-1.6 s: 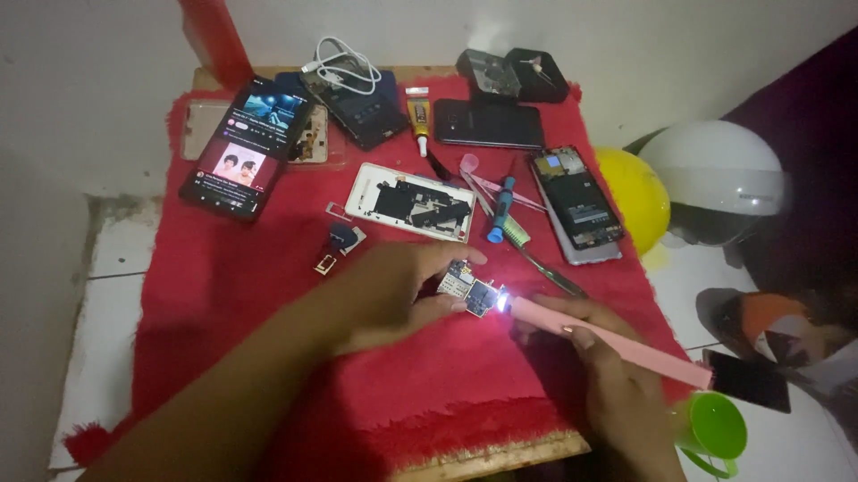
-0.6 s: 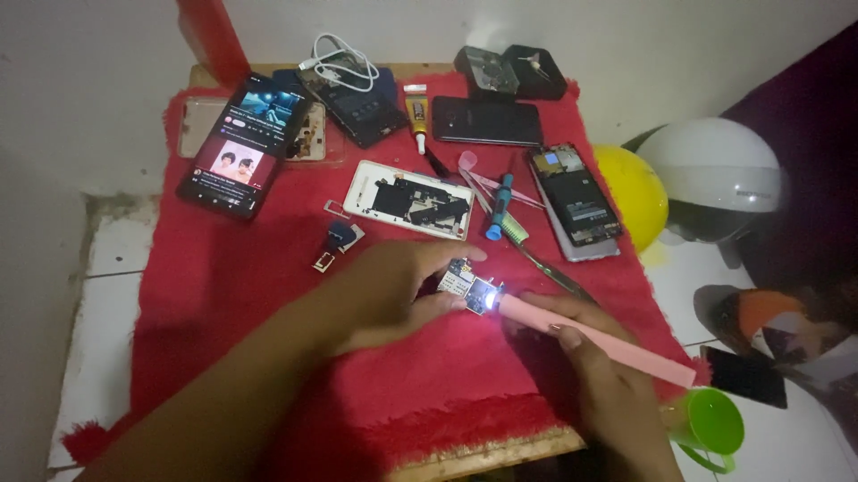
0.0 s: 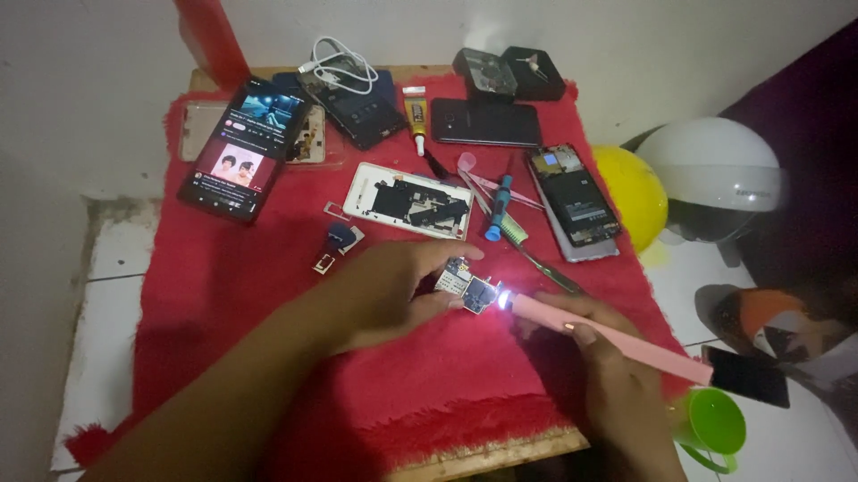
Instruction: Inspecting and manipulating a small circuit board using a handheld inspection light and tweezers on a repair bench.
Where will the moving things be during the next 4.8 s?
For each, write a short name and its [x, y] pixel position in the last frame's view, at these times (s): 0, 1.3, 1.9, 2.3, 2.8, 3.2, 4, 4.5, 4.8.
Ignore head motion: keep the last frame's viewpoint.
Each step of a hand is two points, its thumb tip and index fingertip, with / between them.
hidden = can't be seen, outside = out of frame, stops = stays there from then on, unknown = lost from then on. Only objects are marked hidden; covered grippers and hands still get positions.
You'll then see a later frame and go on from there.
small phone circuit board: [466, 288] [467, 286] [408, 181] [405, 181] [374, 161] [376, 158] stops
pink pen-shaped tool with light: [606, 337] [604, 343] [490, 326] stops
green toothbrush: [542, 266] [542, 266] [542, 266] [546, 284] [452, 156] [437, 179] [450, 175] [437, 187] [449, 173]
left hand: [456, 309]/[481, 250] [459, 308]/[484, 249] [417, 205]/[404, 156] [410, 200]/[401, 160] [368, 164]/[369, 126] [367, 161]/[380, 130] stops
right hand: [574, 320]/[533, 303] [570, 323]/[532, 305] [506, 337]/[475, 300] [568, 306]/[570, 304] [495, 192]/[499, 173] [484, 217]/[454, 157] [479, 227]/[463, 165] [479, 227]/[456, 167] [473, 218]/[455, 163]

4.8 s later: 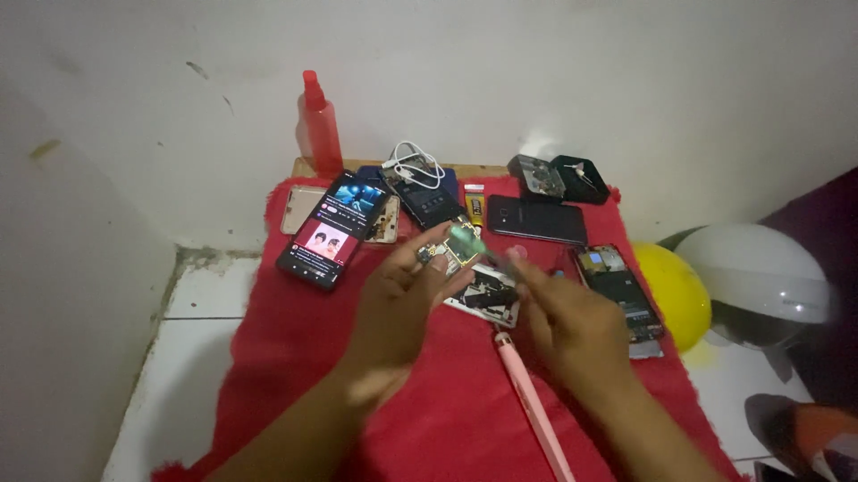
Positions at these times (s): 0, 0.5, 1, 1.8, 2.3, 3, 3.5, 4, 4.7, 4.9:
small phone circuit board: [452, 249] [460, 260] [450, 253] [456, 259] [470, 274] [447, 276] [453, 274] [457, 272] [451, 282] [447, 280]
green toothbrush: [508, 269] [510, 260] [500, 281] [514, 258] [569, 235] [513, 275] [488, 282] [505, 260] [501, 276] [499, 278]
left hand: [443, 257]/[451, 225] [448, 262]/[458, 229] [440, 256]/[455, 225] [448, 259]/[460, 229] [463, 275]/[479, 240] [449, 257]/[470, 239] [388, 234]/[465, 236] [436, 259]/[457, 244] [427, 252]/[454, 234] [426, 250]/[452, 231]
right hand: [521, 304]/[510, 258] [529, 297]/[520, 252] [535, 307]/[519, 262] [536, 298]/[526, 250] [579, 259]/[564, 252] [545, 292]/[523, 276] [526, 314]/[503, 278] [534, 305]/[515, 257] [527, 312]/[511, 272] [526, 316]/[510, 275]

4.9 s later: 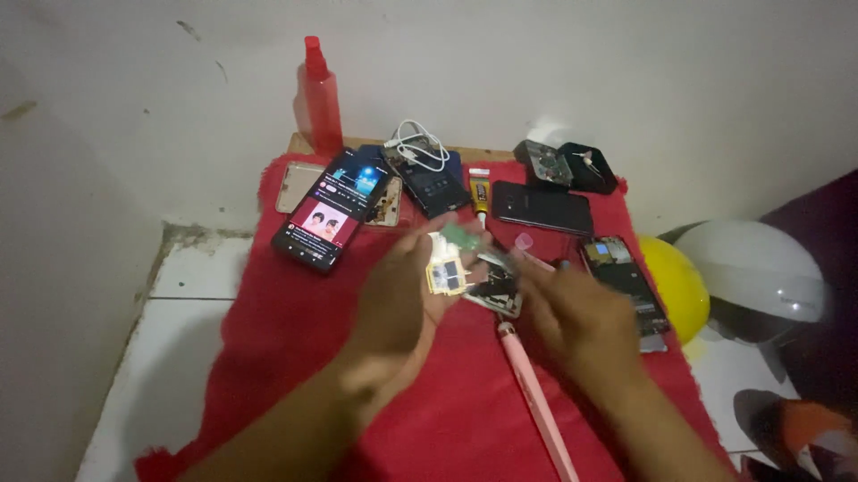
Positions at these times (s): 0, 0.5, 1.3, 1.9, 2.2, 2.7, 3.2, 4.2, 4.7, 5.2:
small phone circuit board: [446, 265] [447, 270] hidden hidden hidden hidden hidden hidden hidden [496, 389]
pink pen-shaped tool with light: [538, 398] [538, 398] [538, 398] [550, 394] [505, 313] [516, 323] [500, 316] [506, 315] stops
green toothbrush: [503, 264] [495, 276] [583, 341] [611, 361] [594, 340] [656, 334] [578, 332] [594, 334] [626, 335] [604, 327]
left hand: [426, 232]/[452, 214] [431, 225]/[456, 215] [494, 327]/[512, 321] [560, 372]/[559, 385] [529, 331]/[545, 265] [531, 329]/[544, 293] [525, 311]/[535, 309] [529, 317]/[543, 299] [521, 302]/[538, 291] [527, 317]/[552, 294]
right hand: [525, 305]/[511, 263] [521, 317]/[508, 279] [599, 392]/[604, 366] [550, 441]/[544, 447] [609, 356]/[619, 356] [670, 362]/[652, 376] [620, 366]/[614, 327] [610, 380]/[612, 321] [621, 376]/[626, 327] [618, 365]/[606, 325]

